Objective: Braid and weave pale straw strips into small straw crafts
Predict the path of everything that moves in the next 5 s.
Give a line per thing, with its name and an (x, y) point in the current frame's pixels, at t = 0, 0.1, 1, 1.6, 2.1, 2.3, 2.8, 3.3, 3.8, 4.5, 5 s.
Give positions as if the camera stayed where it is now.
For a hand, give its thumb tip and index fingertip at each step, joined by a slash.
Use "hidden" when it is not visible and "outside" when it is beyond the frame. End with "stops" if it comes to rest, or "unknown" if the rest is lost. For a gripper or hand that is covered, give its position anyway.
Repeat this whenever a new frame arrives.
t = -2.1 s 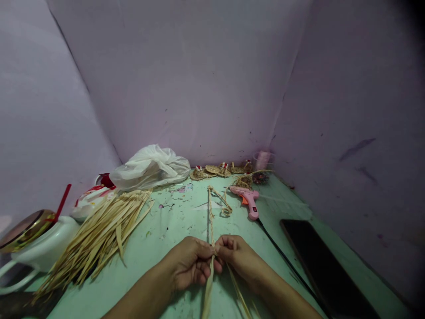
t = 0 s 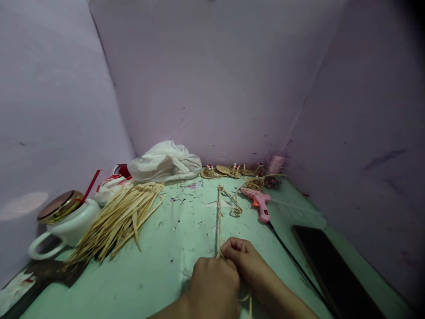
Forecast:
left hand: (233, 291)/(232, 281) (231, 282)/(230, 278) (222, 250)/(226, 254) (219, 255)/(221, 259) (222, 256)/(222, 258) (225, 254)/(221, 256) (215, 257)/(217, 264) (231, 279)/(229, 277) (231, 255)/(228, 263) (220, 260)/(219, 258) (224, 258)/(225, 262)
right hand: (220, 249)/(226, 255) (220, 248)/(227, 254) (220, 240)/(224, 252) (228, 251)/(225, 257) (219, 265)/(224, 276) (229, 233)/(230, 248) (223, 253)/(226, 256) (218, 249)/(222, 254) (219, 253)/(224, 261) (223, 275)/(221, 278) (222, 248)/(225, 257)

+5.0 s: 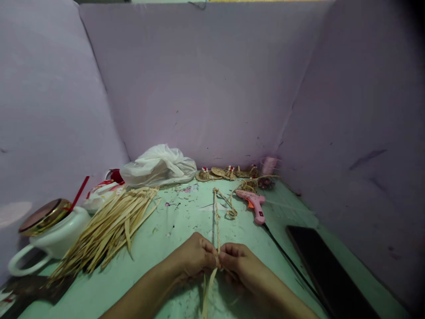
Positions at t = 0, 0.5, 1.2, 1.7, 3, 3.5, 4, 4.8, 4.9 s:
braided straw cord: (218, 229) (215, 227) (216, 230) (217, 232) (222, 233) hidden hidden (209, 230) (209, 230)
wide pale straw strip: hidden hidden hidden hidden hidden (163, 220) (216, 221) (227, 283) (274, 227)
left hand: (219, 263)/(220, 268) (215, 270)/(215, 277) (224, 262)/(222, 271) (217, 270)/(214, 273) (226, 271)/(225, 274) unknown
right hand: (216, 253)/(221, 262) (215, 263)/(220, 267) (214, 263)/(221, 263) (224, 271)/(224, 279) (174, 220)/(175, 224) (153, 211)/(155, 212) (192, 199)/(190, 202) (259, 243)/(263, 253) (258, 236)/(257, 237)

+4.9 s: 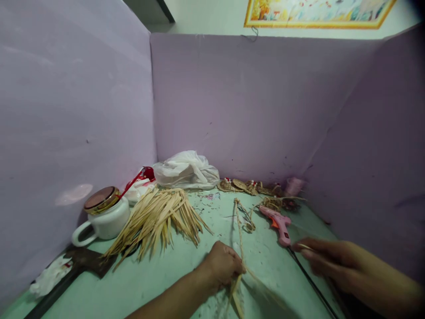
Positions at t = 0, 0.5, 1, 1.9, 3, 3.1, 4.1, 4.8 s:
braided straw cord: (240, 239) (241, 238) (248, 243) (242, 238) (246, 239) (245, 238) (243, 243) (248, 243)
wide pale straw strip: (309, 251) (278, 278) (284, 297) (254, 263) stops
left hand: (244, 270)/(241, 267) (243, 266)/(239, 267) (255, 277)/(247, 276) (240, 283)/(244, 287) (244, 290)/(240, 291) (244, 288)/(240, 291) (239, 281)/(242, 287) (246, 282)/(247, 288)
right hand: (297, 255)/(293, 257) (260, 210)/(259, 206) (253, 249)/(255, 253) (238, 198)/(240, 202) (240, 199)/(238, 199) (240, 198)/(237, 198) (246, 210)/(242, 204) outside

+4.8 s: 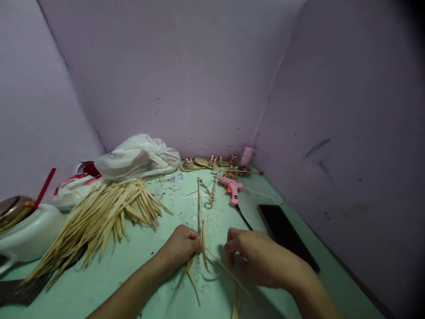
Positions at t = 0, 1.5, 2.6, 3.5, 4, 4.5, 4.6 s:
wide pale straw strip: (204, 244) (204, 238) (208, 236) (207, 242) (204, 244) (223, 256) (225, 257)
thin pale straw strip: hidden hidden hidden hidden hidden (231, 301) (242, 291)
right hand: (247, 266)/(232, 270) (210, 241)/(208, 243) (208, 240)/(209, 246) (207, 249)/(206, 244) (204, 242)/(208, 253) (252, 270)/(241, 250) (271, 272)/(257, 269)

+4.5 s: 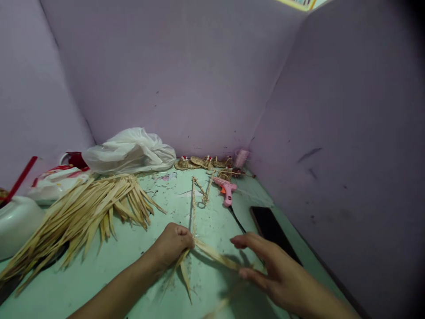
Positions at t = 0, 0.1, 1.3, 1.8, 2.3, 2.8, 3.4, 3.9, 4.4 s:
braided straw cord: (193, 213) (193, 213) (189, 218) (190, 221) (191, 225) (193, 213) stops
pile of straw strips: (83, 215) (83, 215) (83, 215) (62, 221) (73, 219) stops
wide pale straw strip: (218, 257) (219, 258) (207, 259) (210, 259) (213, 259) (206, 254) (196, 245) hidden hidden
thin pale straw strip: (224, 303) (234, 292) (153, 168) (151, 187) stops
right hand: (246, 271)/(235, 252) (264, 273)/(250, 271) (163, 171)/(166, 171) (95, 209)/(93, 207) (159, 207)/(146, 210) (196, 241)/(195, 251) (198, 242)/(200, 250) (194, 243)/(199, 250) (192, 242)/(196, 250)

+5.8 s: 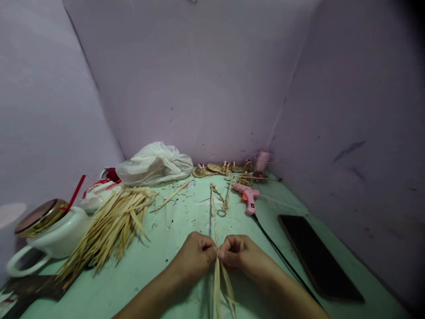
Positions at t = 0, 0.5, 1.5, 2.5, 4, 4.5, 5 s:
braided straw cord: (214, 223) (216, 223) (215, 224) (215, 225) (213, 231) (202, 196) (208, 209)
thin pale straw strip: (171, 196) (171, 196) (171, 196) (171, 196) (171, 196) (168, 203) (230, 221)
left hand: (216, 253)/(211, 263) (219, 254)/(211, 264) (219, 255)/(213, 263) (218, 261)/(216, 268) (221, 264)/(223, 261) (221, 231)/(223, 233) unknown
right hand: (216, 256)/(224, 257) (215, 255)/(226, 253) (216, 255)/(221, 255) (216, 253)/(219, 258) (179, 205)/(178, 210) (179, 189)/(182, 194) (202, 199)/(203, 202)

